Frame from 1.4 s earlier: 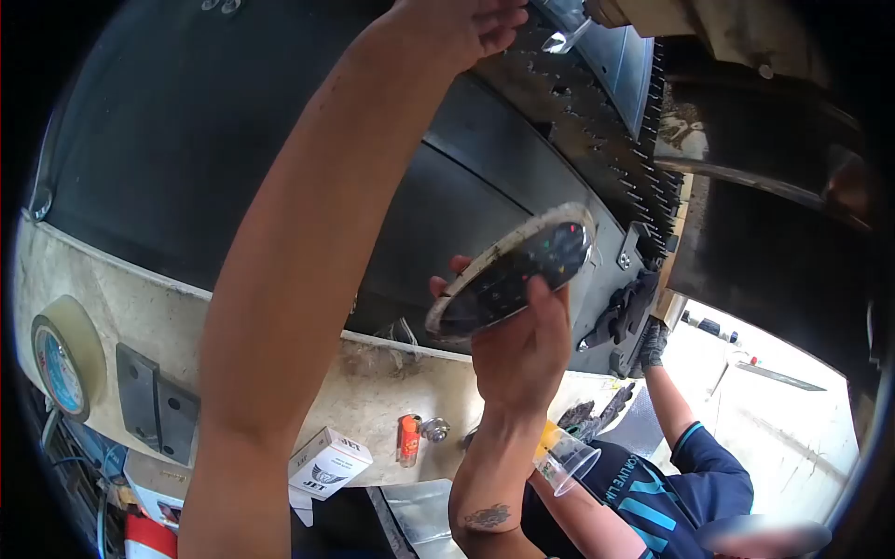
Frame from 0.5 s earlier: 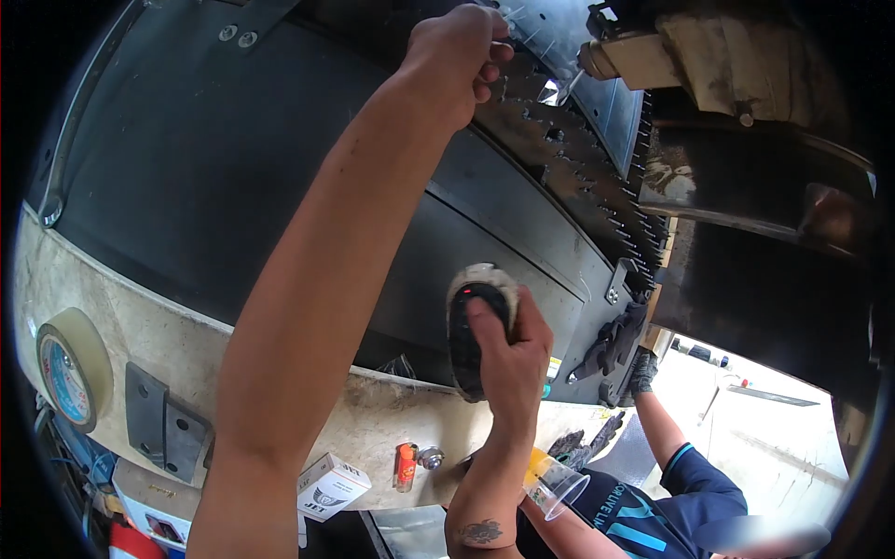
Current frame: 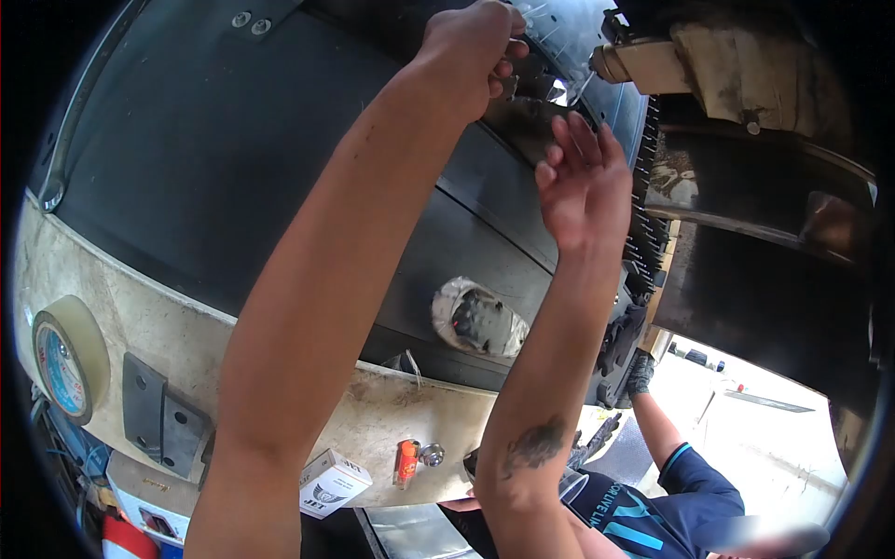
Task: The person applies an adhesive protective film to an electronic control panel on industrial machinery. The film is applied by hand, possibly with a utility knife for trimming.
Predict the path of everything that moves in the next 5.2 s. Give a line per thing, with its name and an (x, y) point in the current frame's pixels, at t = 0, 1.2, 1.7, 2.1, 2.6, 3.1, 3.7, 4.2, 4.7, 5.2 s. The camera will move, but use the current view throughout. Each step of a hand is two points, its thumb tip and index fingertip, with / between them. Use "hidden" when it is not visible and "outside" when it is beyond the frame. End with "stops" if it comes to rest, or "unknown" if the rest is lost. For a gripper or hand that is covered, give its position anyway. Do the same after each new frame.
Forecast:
strip of clear adhesive tape: (547, 81) (546, 65) (545, 77) (551, 83) (559, 100) (203, 492) outside (170, 537) (163, 535) (170, 527)
left hand: (512, 20)/(520, 33) (504, 27)/(510, 34) (503, 31)/(505, 35) (493, 30)/(494, 41) (496, 31)/(496, 41) (129, 505)/(144, 492) unknown
right hand: (604, 133)/(573, 123) (603, 108)/(615, 109) (597, 122)/(614, 117) (592, 128)/(611, 121) (637, 168)/(624, 157) (461, 507)/(430, 511) outside outside/(175, 532) outside/(230, 547) (278, 546)/(232, 503)

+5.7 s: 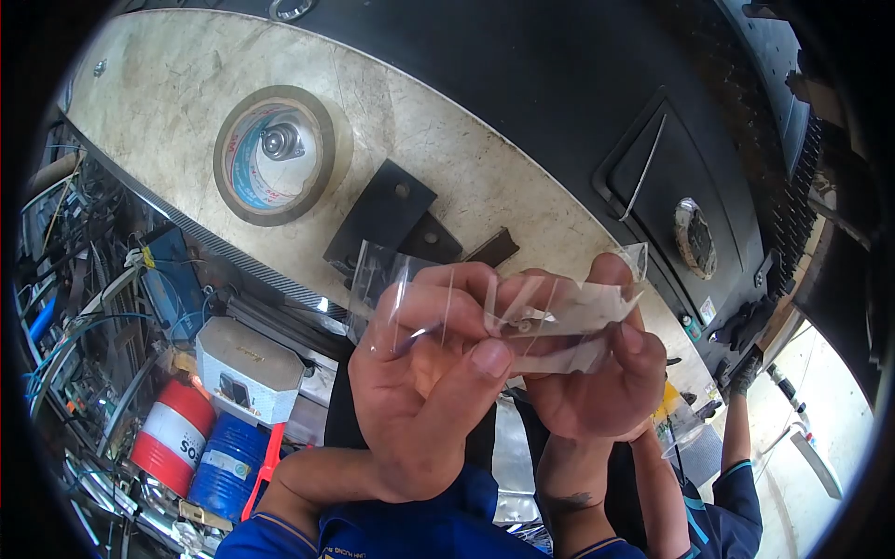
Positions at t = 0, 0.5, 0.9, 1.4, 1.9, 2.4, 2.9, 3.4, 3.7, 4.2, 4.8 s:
strip of clear adhesive tape: (467, 310) (476, 249) (440, 234) (444, 228) hidden hidden hidden hidden hidden hidden hidden
thin metal hex key: (645, 168) (645, 168) (649, 162) (661, 161) (735, 195) hidden hidden hidden hidden hidden hidden
left hand: (493, 353)/(480, 310) (483, 308)/(483, 260) (455, 278)/(464, 227) (443, 255)/(454, 233) unknown
right hand: (645, 324)/(596, 277) (648, 234)/(656, 228) (621, 214)/(628, 220) (648, 219)/(647, 224) (742, 314)/(729, 276) unknown

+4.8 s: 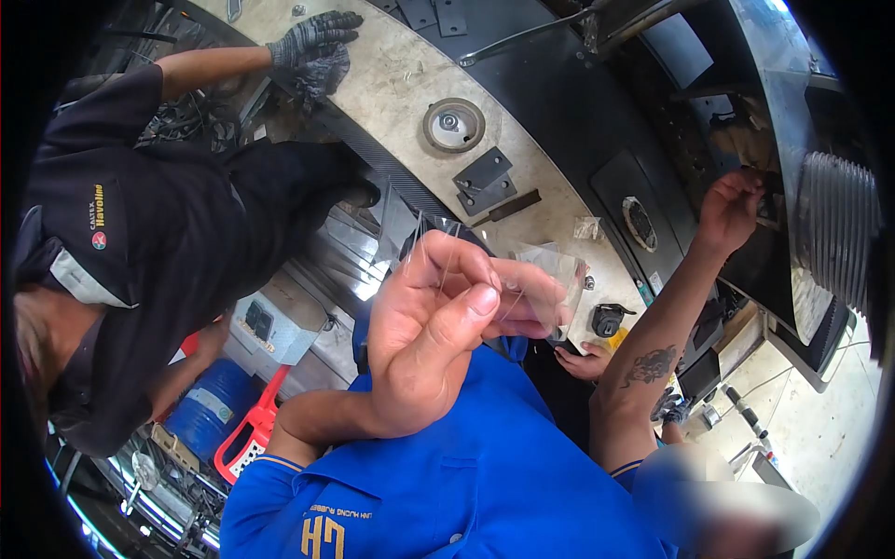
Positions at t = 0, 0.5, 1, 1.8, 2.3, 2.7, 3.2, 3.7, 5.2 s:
strip of clear adhesive tape: (496, 273) (522, 284) (518, 297) (507, 312) (512, 313) (510, 309) (509, 290) (465, 238) (470, 218)
left hand: (478, 287)/(489, 279) (505, 301)/(525, 285) (506, 313)/(522, 296) (501, 324)/(514, 308) (505, 324)/(513, 312) (502, 315)/(509, 301) (494, 282)/(504, 284) (446, 227)/(456, 236) (449, 208)/(457, 218)
right hand: (764, 193)/(759, 186) (765, 204)/(759, 195) (769, 205)/(759, 196) (770, 200)/(761, 194) (771, 204)/(767, 195) (773, 203)/(771, 194) (769, 206)/(765, 198) (763, 219)/(759, 212) (743, 198)/(737, 189)

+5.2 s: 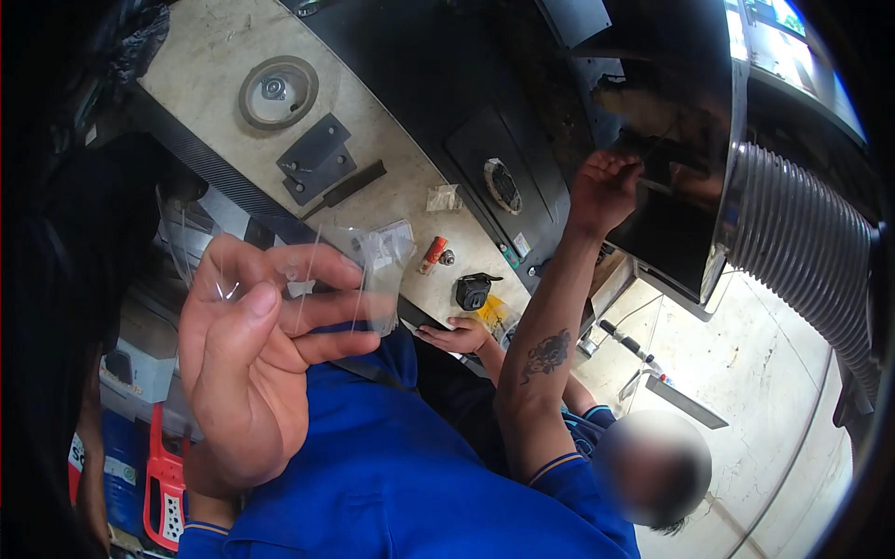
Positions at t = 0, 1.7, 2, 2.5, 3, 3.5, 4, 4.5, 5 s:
strip of clear adhesive tape: (294, 275) (310, 255) (315, 251) (328, 240) (336, 232) (328, 237) (350, 242) (336, 246) (341, 246)
thin metal hex key: (654, 183) hidden hidden hidden hidden (660, 161) hidden hidden hidden
left hand: (254, 268)/(271, 278) (269, 245)/(290, 252) (275, 236)/(296, 246) (287, 223)/(305, 234) (297, 213)/(316, 228) (290, 221)/(309, 231) (310, 225)/(329, 235) (298, 230)/(316, 239) (305, 232)/(323, 243)
right hand: (644, 169)/(640, 161) (662, 164)/(649, 158) (661, 159)/(651, 155) (666, 167)/(658, 160) (665, 191)/(657, 185) (650, 188)/(645, 183) (666, 181)/(670, 183) (664, 187)/(660, 181) (668, 185)/(658, 174)

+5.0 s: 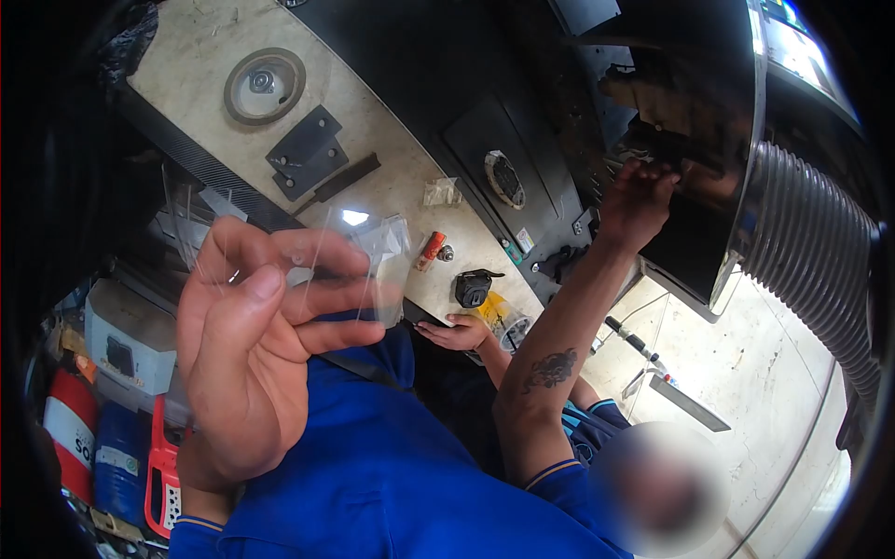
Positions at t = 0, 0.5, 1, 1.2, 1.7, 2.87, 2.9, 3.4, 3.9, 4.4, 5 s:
strip of clear adhesive tape: (296, 261) (255, 363) outside outside hidden hidden hidden hidden hidden hidden hidden
left hand: (255, 248)/(277, 258) (259, 354)/(270, 343) outside/(263, 558) outside/(247, 555) unknown
right hand: (681, 183)/(670, 171) (678, 180)/(670, 174) (600, 178)/(596, 182) (443, 210)/(440, 215) (364, 228)/(372, 232) (344, 215)/(356, 221) (344, 214)/(356, 219) (352, 223)/(365, 225) (349, 226)/(357, 222) stops

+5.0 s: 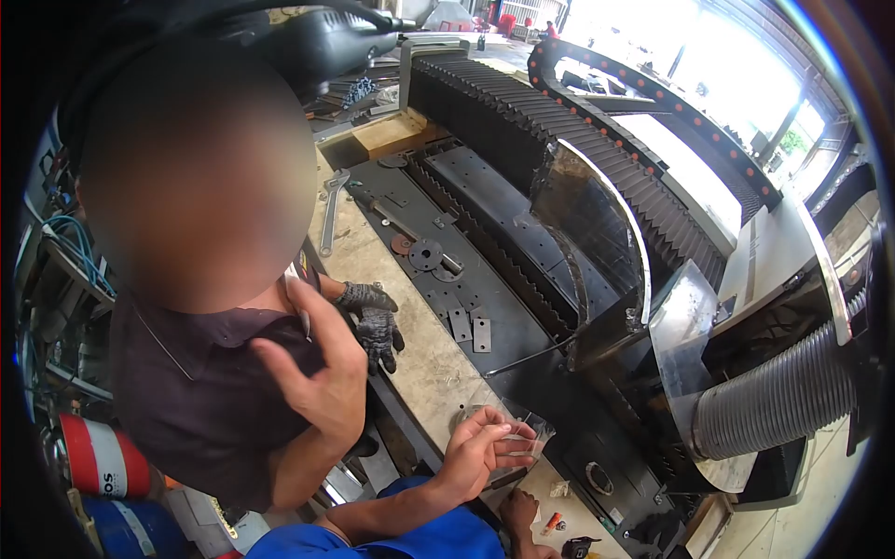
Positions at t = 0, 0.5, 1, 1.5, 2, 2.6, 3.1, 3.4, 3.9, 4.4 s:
strip of clear adhesive tape: (517, 432) (524, 434) (531, 436) (534, 439) (506, 429) (503, 407) (509, 407) (510, 416) (523, 433) (535, 454)
left hand: (504, 426)/(506, 427) (510, 428)/(509, 428) (516, 431)/(515, 431) (518, 435)/(519, 435) (495, 422)/(499, 424) (486, 405)/(492, 404) (491, 408)/(499, 405) (498, 411)/(503, 409) (514, 424)/(518, 423) (524, 440)/(526, 439)
right hand: (510, 498)/(513, 498) (511, 499)/(513, 498) (510, 498)/(513, 496) (511, 499)/(514, 497) (513, 500)/(516, 499) (516, 556)/(508, 532) (510, 558)/(500, 540) (507, 551)/(500, 539) (545, 488)/(540, 463) (570, 466)/(556, 453)

